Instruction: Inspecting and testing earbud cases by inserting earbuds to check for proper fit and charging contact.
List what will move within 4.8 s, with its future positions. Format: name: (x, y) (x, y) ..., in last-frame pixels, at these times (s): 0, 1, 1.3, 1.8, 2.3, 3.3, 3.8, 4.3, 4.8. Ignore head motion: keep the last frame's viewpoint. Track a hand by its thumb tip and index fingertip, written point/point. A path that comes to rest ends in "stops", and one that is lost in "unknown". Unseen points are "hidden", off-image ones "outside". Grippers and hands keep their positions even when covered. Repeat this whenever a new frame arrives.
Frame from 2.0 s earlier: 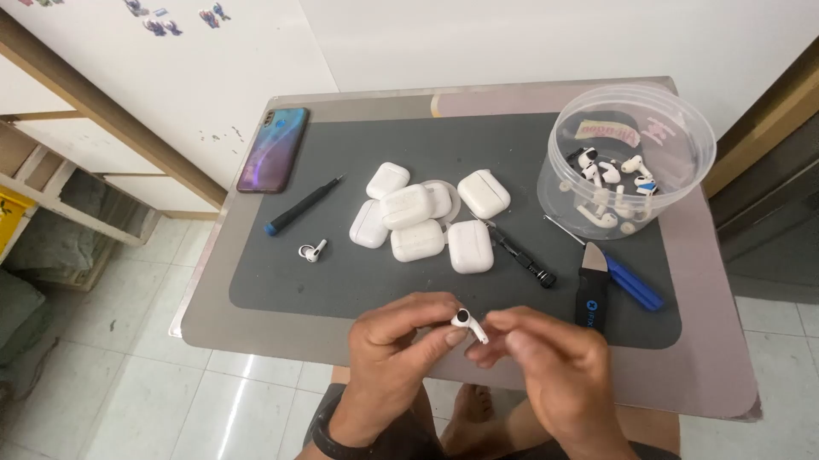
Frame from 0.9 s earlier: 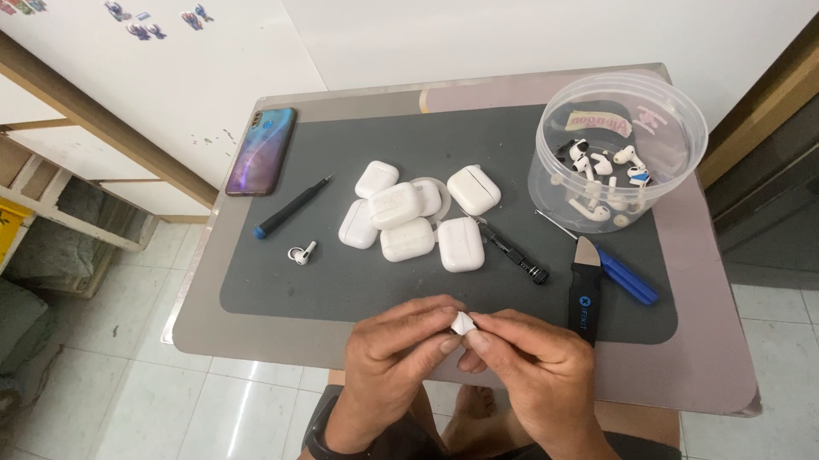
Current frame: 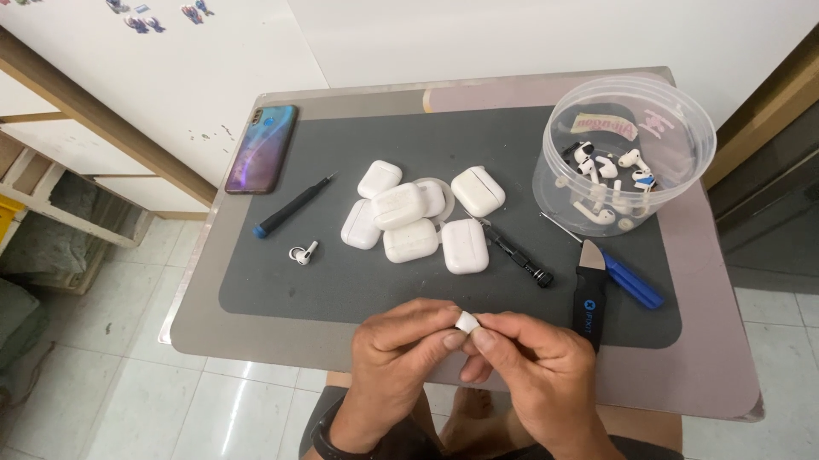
white earbud: (467, 322) (477, 311) (478, 313) (613, 146) hidden hidden hidden hidden hidden
white earbud with split shell: (303, 253) (303, 253) (303, 253) (303, 253) (303, 248) (446, 301) (455, 290) (463, 296) (463, 299)
left hand: (460, 334)/(464, 317) (463, 320)/(476, 292) (459, 326)/(473, 298) (451, 380)/(455, 360) (308, 270)/(302, 239) (440, 316)/(448, 281) (427, 304)/(438, 271) (451, 308)/(457, 281) (456, 316)/(459, 286)
right hand: (479, 337)/(469, 324) (490, 311)/(476, 291) (489, 310)/(464, 299) (611, 137)/(630, 112) (533, 371)/(528, 328) (466, 319)/(460, 310) (469, 302)/(463, 289) (474, 309)/(468, 290) (476, 312)/(469, 293)

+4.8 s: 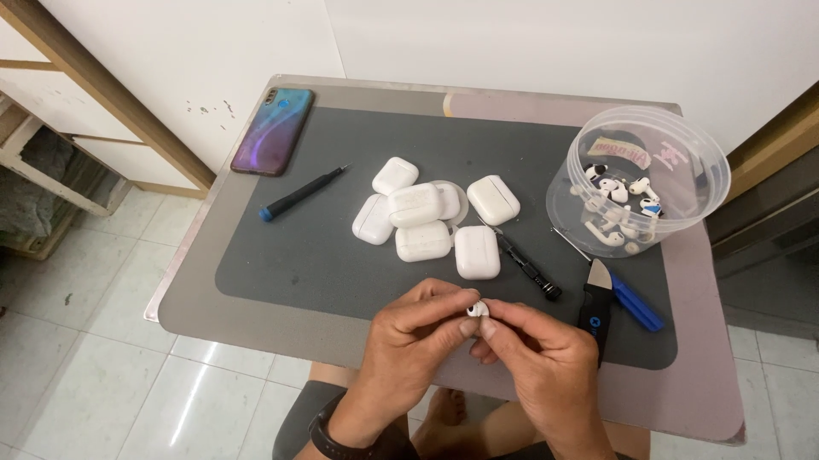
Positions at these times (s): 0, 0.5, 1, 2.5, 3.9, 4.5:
left hand: (473, 325)/(479, 296) (466, 321)/(474, 298) (470, 321)/(473, 307) (479, 329)/(482, 307) (482, 301)/(489, 288) (485, 285)/(489, 310)
right hand: (487, 323)/(481, 304) (486, 324)/(480, 308) (482, 324)/(476, 310) (488, 328)/(485, 315) (501, 307)/(485, 301) (505, 309)/(492, 297)

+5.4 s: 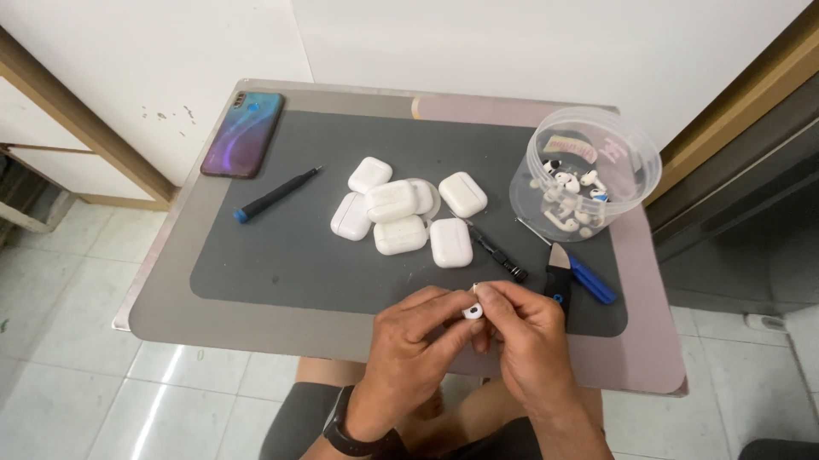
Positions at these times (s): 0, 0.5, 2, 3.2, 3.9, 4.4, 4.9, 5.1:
white earbud with split shell: (473, 309) (471, 299) (472, 291) (462, 295) (472, 287) hidden hidden hidden
white earbud charging case: (392, 201) (392, 201) (392, 201) (392, 201) (392, 201) (392, 201) (392, 201) (372, 181)
left hand: (479, 318)/(484, 304) (464, 310)/(477, 294) (459, 296)/(476, 267) (467, 306)/(466, 290) (462, 317)/(462, 282) (474, 323)/(485, 311) (406, 255)/(417, 215) (375, 197)/(396, 185)
right hand: (481, 289)/(466, 309) (486, 302)/(475, 300) (479, 297)/(464, 296) (470, 311)/(472, 291) (483, 297)/(483, 279) (564, 236)/(570, 203) unknown

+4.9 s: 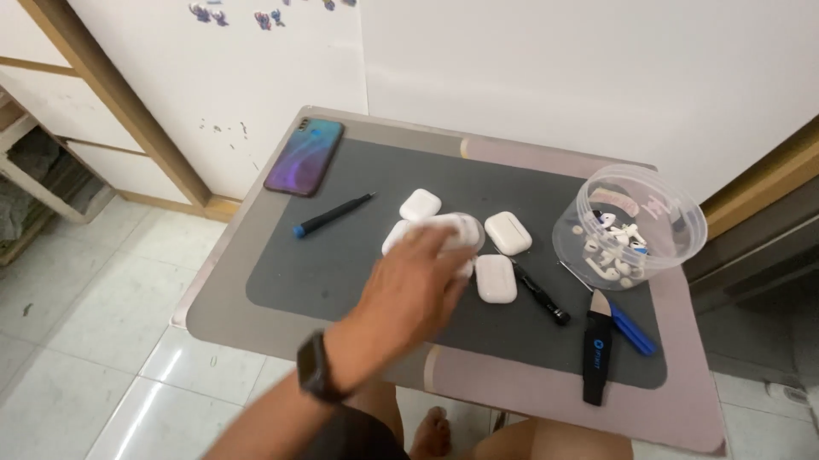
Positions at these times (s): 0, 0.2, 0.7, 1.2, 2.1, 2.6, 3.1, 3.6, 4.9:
white earbud charging case: (438, 230) (423, 217) (366, 246) (363, 238) stops
white earbud charging case: (495, 279) (495, 279) (490, 282) (495, 314) (479, 328) (480, 322) (474, 320) (473, 323) (474, 327)
left hand: (454, 290)/(469, 255) (425, 232)/(445, 223) (378, 265)/(367, 240) (484, 347)/(477, 285) (463, 332)/(477, 296) (459, 326)/(468, 292) (453, 324)/(471, 302) stops

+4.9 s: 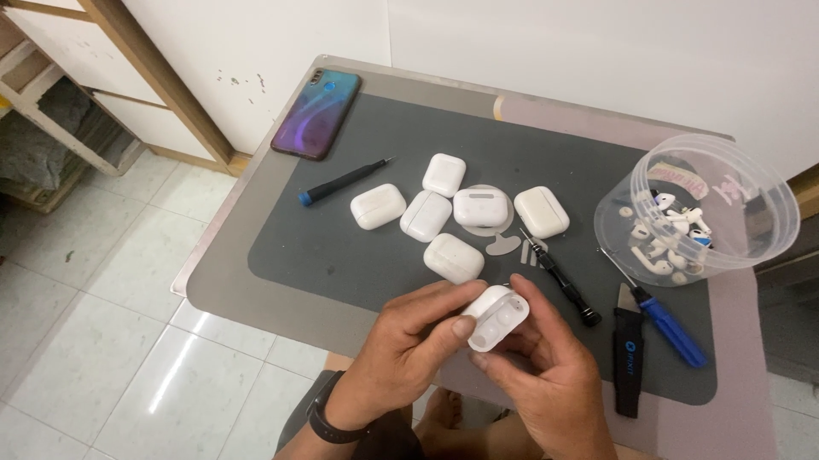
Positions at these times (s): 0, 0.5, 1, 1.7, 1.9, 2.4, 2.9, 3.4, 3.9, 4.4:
white earbud charging case: (495, 318) (490, 318) (492, 324) (490, 340) (490, 340) (493, 339) (432, 312) (356, 282) stops
off-white earbud charging case: (453, 258) (453, 258) (453, 258) (453, 258) (453, 258) (453, 258) (453, 258) (461, 263) (489, 317) (478, 334)
left hand: (469, 320)/(490, 289) (457, 311)/(487, 286) (464, 320)/(481, 298) (467, 322)/(469, 316) (469, 324)/(471, 318) (474, 328)/(475, 319) (425, 312)/(423, 285) (444, 274)/(475, 252) (501, 336)/(509, 305) (450, 302)/(460, 276)
right hand: (475, 358)/(513, 280) (475, 362)/(513, 283) (471, 360)/(504, 301) (487, 354)/(494, 320) (486, 356)/(489, 323) (484, 354)/(489, 323) (499, 341)/(510, 299) (541, 316)/(541, 288) (510, 334)/(508, 306) (495, 356)/(502, 319)

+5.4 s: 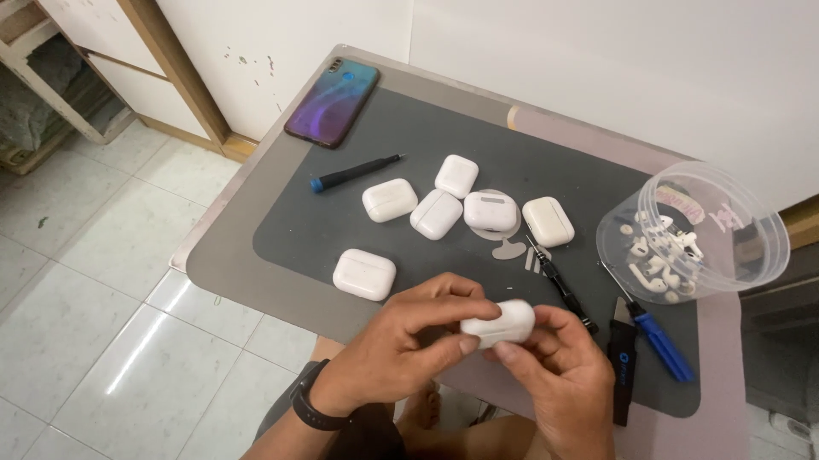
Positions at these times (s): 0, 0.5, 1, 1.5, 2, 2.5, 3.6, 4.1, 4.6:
off-white earbud charging case: (498, 323) (486, 334) (486, 339) (493, 327) (507, 334) (505, 329) (504, 331) (508, 335) (519, 331)
left hand: (477, 342)/(504, 313) (465, 311)/(476, 301) (463, 325)/(473, 309) (471, 328)/(477, 302) (492, 330)/(480, 355) (486, 320)/(465, 355) (485, 326)/(502, 312) (485, 331)/(507, 312) (476, 331)/(504, 306)
right hand: (502, 347)/(521, 310) (476, 363)/(487, 327) (477, 361)/(492, 316) (512, 345)/(499, 300) (529, 350)/(521, 312) (504, 345)/(502, 314) (526, 357)/(514, 299) (498, 361)/(507, 310) (503, 357)/(503, 317)

